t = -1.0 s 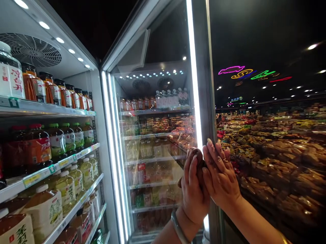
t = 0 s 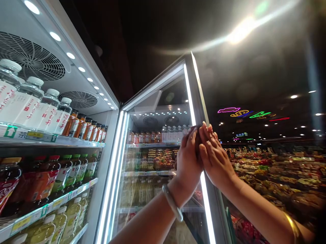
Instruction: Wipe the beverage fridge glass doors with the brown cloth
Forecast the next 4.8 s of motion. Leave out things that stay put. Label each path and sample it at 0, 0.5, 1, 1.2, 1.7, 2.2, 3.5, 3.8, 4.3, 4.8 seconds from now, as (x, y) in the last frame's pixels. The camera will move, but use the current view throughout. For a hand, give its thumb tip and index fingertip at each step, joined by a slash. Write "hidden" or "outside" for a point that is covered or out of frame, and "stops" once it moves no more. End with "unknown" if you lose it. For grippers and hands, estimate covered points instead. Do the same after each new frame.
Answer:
brown cloth: (196, 139) (193, 93) (191, 96) (197, 129) outside (216, 190) (148, 53) (124, 28) hidden hidden
glass fridge door with beige frame: (163, 186) (164, 195) (162, 204) (164, 196) (175, 202) (191, 216) hidden hidden hidden hidden
left hand: (201, 142)/(200, 127) (193, 96)/(192, 88) (186, 90)/(189, 89) (198, 129)/(200, 118) outside/(219, 234) (250, 213)/(261, 197) (144, 60)/(156, 52) (122, 39)/(135, 29) unknown
right hand: (201, 144)/(203, 125) (193, 99)/(194, 90) (192, 92)/(190, 93) (198, 131)/(195, 117) outside/(224, 235) outside/(239, 212) (144, 149)/(165, 94) (112, 121)/(118, 54) unknown

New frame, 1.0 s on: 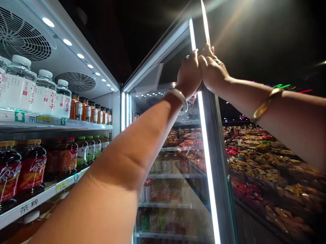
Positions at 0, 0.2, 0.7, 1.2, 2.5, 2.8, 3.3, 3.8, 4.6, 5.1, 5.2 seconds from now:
brown cloth: (198, 66) (203, 105) (218, 212) (220, 161) outside outside hidden hidden hidden hidden hidden
glass fridge door with beige frame: (168, 173) (170, 167) (180, 171) (194, 182) hidden hidden hidden hidden outside outside hidden
left hand: (192, 58)/(195, 57) (204, 105)/(207, 92) (230, 227)/(219, 195) (251, 179)/(265, 167) (133, 7)/outside outside unknown
right hand: (199, 60)/(196, 63) (204, 107)/(201, 92) (223, 224)/(223, 195) (225, 202)/(239, 179) (144, 124)/(162, 44) unknown

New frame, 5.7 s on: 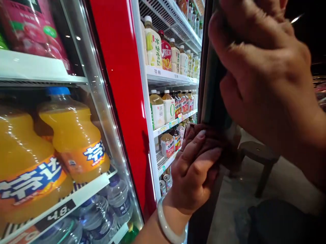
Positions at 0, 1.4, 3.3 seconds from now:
brown cloth: (211, 144) (220, 195) (177, 193)
glass fridge door with beige frame: (222, 61) (251, 98) (187, 98)
left hand: (215, 161)/(221, 148) (226, 211)/(228, 210) (174, 205)/(186, 194)
right hand: (233, 37)/(199, 61) (231, 196)/(231, 186) (162, 207)/(161, 188)

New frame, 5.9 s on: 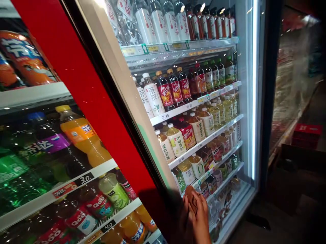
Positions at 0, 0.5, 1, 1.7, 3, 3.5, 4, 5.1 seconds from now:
brown cloth: (191, 197) (192, 162) (175, 143) (174, 130) (146, 2) outside outside outside
right hand: (193, 203)/(193, 192) (191, 170)/(190, 164) (176, 154)/(170, 150) (171, 146)/(165, 146) (130, 22)/(116, 13) outside outside outside

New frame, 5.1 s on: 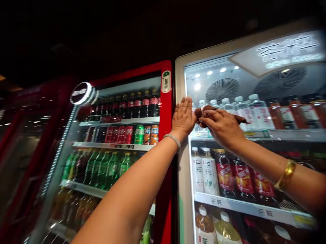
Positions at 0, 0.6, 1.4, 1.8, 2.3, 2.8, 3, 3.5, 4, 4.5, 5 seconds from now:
brown cloth: (214, 115) (151, 116) (147, 104) (145, 107) (143, 112) (137, 112) (112, 113) (109, 112) (101, 117) (102, 117) (94, 118)
left hand: (193, 112)/(193, 98) (145, 122)/(148, 112) (137, 114)/(137, 104) (135, 115)/(136, 105) (130, 117)/(133, 108) (124, 121)/(129, 112) (112, 119)/(116, 110) (105, 119)/(109, 111) (102, 120)/(103, 112) (102, 121)/(106, 113) (103, 122)/(107, 115)
right hand: (208, 122)/(202, 119) (144, 123)/(146, 121) (145, 110)/(145, 105) (143, 119)/(143, 112) (142, 121)/(140, 115) (135, 122)/(135, 114) (112, 121)/(112, 116) (108, 118)/(110, 113) (102, 122)/(103, 118) (101, 122)/(101, 118) unknown

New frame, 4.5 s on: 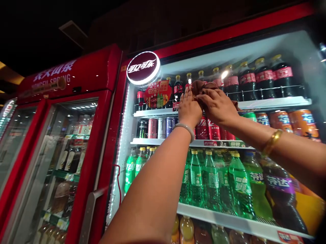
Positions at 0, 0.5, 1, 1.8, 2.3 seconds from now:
brown cloth: (208, 92) (194, 95) (180, 97) (157, 96) (146, 98)
left hand: (197, 101)/(196, 91) (194, 103)/(195, 94) (167, 110)/(170, 99) (133, 108)/(137, 99) (127, 105)/(135, 100)

